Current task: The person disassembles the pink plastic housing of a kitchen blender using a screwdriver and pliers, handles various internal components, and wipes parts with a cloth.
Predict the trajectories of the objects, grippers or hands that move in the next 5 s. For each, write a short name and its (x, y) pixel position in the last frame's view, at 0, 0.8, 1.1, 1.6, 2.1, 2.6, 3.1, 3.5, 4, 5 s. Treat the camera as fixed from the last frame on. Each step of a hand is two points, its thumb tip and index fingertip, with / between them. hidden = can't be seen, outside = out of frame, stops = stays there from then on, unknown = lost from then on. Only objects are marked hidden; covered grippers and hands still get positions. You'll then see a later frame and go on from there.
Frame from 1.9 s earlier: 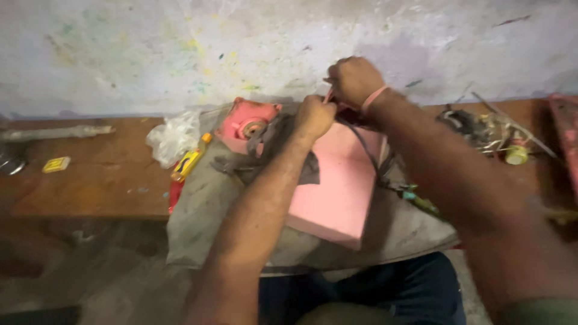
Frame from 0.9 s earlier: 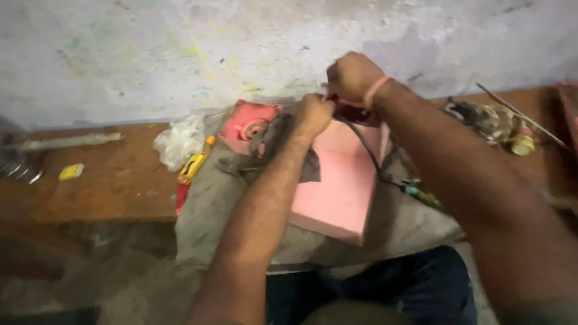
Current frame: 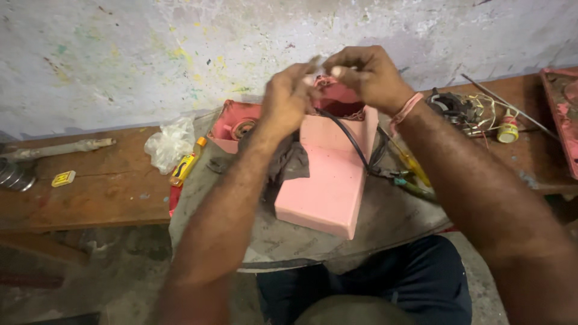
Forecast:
small dark piece of sandpaper: (318, 68) (326, 91) (328, 91) (333, 88) (339, 88) (341, 90) (337, 87) (340, 95) (340, 84) (343, 66)
left hand: (310, 80)/(315, 70) (300, 101)/(297, 100) (312, 83)/(310, 83) (315, 86)/(308, 82) (321, 81)/(316, 79) (321, 81)/(318, 76) (321, 87)/(320, 84) (322, 83)/(321, 78) (322, 84)/(320, 81) (337, 120)/(331, 101)
right hand: (335, 68)/(329, 66) (336, 98)/(338, 95) (337, 100)/(339, 97) (338, 100)/(334, 92) (335, 100)/(332, 92) (334, 103)/(330, 93) (342, 110)/(339, 101) (345, 107)/(343, 105) (346, 104)/(344, 103) (353, 68)/(350, 58)

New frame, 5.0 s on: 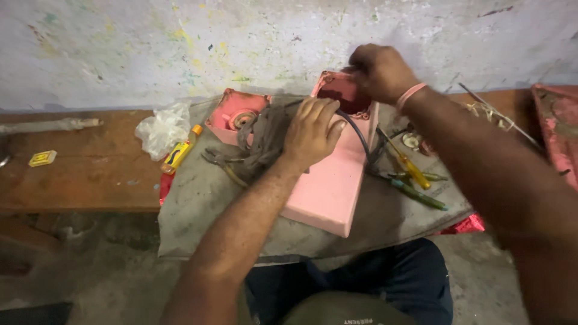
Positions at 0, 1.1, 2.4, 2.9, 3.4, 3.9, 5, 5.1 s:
small dark piece of sandpaper: (349, 70) (324, 68) (347, 64) (324, 66) (362, 66) (330, 55) (328, 60) (354, 51)
left hand: (341, 122)/(336, 102) (343, 127)/(335, 103) (341, 128)/(334, 102) (341, 130)/(334, 103) stops
right hand: (358, 73)/(356, 63) (327, 80)/(339, 77) (350, 80)/(358, 75) (332, 74)/(335, 70) (368, 79)/(369, 76) (325, 72)/(336, 65) (329, 71)/(335, 69) (350, 60)/(355, 57)

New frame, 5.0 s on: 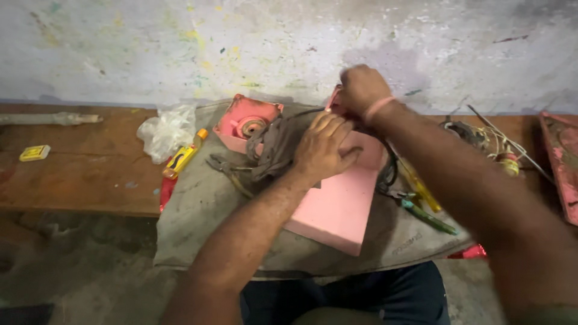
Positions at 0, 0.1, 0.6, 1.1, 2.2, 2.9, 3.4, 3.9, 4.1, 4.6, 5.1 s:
pink plastic blender housing: (347, 177) (351, 178) (350, 179) (351, 179) (354, 181) (353, 181) (353, 180) (358, 186) (358, 184) (361, 191) (361, 191)
small dark piece of sandpaper: (343, 77) (370, 69) (369, 61) (369, 53) (334, 103) (333, 93) (331, 92) (334, 111) (326, 120) (347, 167) (392, 172)
left hand: (359, 151)/(353, 123) (358, 151)/(353, 124) (361, 152)/(355, 124) (361, 154)/(355, 127) (360, 154)/(353, 127) (363, 151)/(354, 127) (355, 150)/(347, 128) (355, 147)/(347, 128) (357, 149)/(351, 129) (343, 171)/(343, 160) (361, 145)/(360, 126)
right hand: (344, 87)/(349, 86) (365, 78)/(371, 76) (342, 80)/(345, 75) (353, 63)/(356, 63) (332, 100)/(337, 97) (334, 99)/(342, 92) (332, 101)/(330, 103) (332, 113)/(330, 109) (330, 98)/(329, 97) (348, 171)/(356, 169) (398, 181)/(402, 175)

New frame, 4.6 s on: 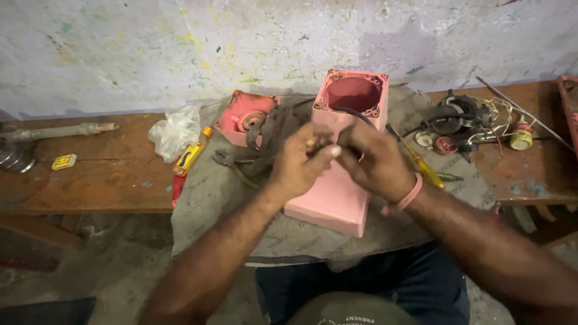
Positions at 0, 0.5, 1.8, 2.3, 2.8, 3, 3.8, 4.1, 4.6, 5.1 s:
pink plastic blender housing: (336, 172) (336, 172) (341, 152) (338, 157) (337, 154) (339, 155) (331, 168) (333, 162) (328, 166) (335, 156)
small dark piece of sandpaper: (336, 147) (383, 148) (361, 106) (329, 107) (347, 107) hidden hidden hidden hidden hidden
black power cord: (363, 117) (368, 126) (380, 63) (380, 68) (379, 65) (382, 67) (382, 70) stops
left hand: (334, 151)/(333, 140) (349, 124)/(347, 104) (359, 78)/(347, 70) (358, 80)/(346, 74) (358, 77)/(346, 71) (359, 77)/(345, 71) (357, 77)/(343, 71) stops
right hand: (336, 150)/(343, 148) (389, 157)/(393, 150) (368, 111)/(367, 107) (341, 115)/(333, 110) (355, 114)/(340, 105) (327, 111)/(320, 105) (323, 117)/(321, 108) (330, 121)/(327, 111) (325, 121)/(321, 113) (352, 119)/(347, 109)

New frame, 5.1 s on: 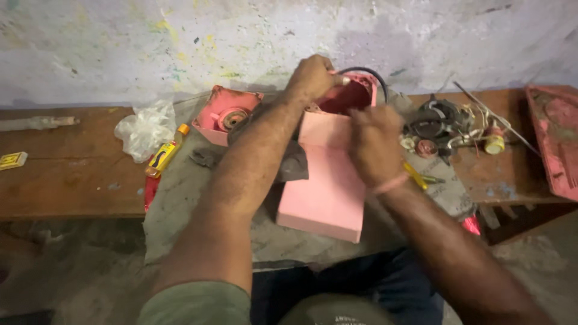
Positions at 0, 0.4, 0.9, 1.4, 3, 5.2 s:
pink plastic blender housing: (329, 161) (329, 159) (326, 168) (322, 179) (351, 157) hidden
small dark piece of sandpaper: hidden hidden hidden hidden (399, 203) (320, 122)
black power cord: (377, 76) (377, 76) (384, 81) (380, 83) (334, 187) (334, 187)
left hand: (346, 82)/(332, 76) (347, 81)/(333, 76) (350, 81)/(337, 75) (348, 80)/(334, 74) (335, 218)/(359, 198) unknown
right hand: (348, 123)/(343, 114) (346, 121)/(344, 111) (333, 125)/(330, 112) (319, 126)/(321, 119) (411, 216)/(407, 197) (319, 140)/(315, 125)

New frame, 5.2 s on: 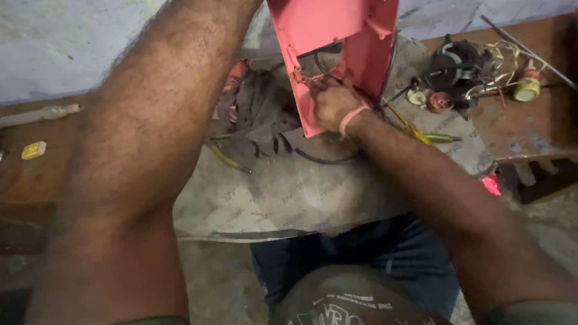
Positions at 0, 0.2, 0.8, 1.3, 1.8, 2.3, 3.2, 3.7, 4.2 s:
pink plastic blender housing: hidden (333, 41) (329, 40) (338, 42) (346, 36) (337, 37) (338, 39) (340, 35) (336, 40)
small dark piece of sandpaper: (316, 86) (318, 108) (318, 116) hidden hidden hidden (340, 94) (308, 66) (309, 71)
right hand: (316, 106)/(312, 89) (326, 131)/(311, 107) (324, 135)/(311, 120) (330, 124)/(335, 121) (305, 74)/(313, 78) (306, 76)/(308, 72) (335, 105)/(340, 92) (312, 77)/(306, 72) (307, 80)/(316, 78)

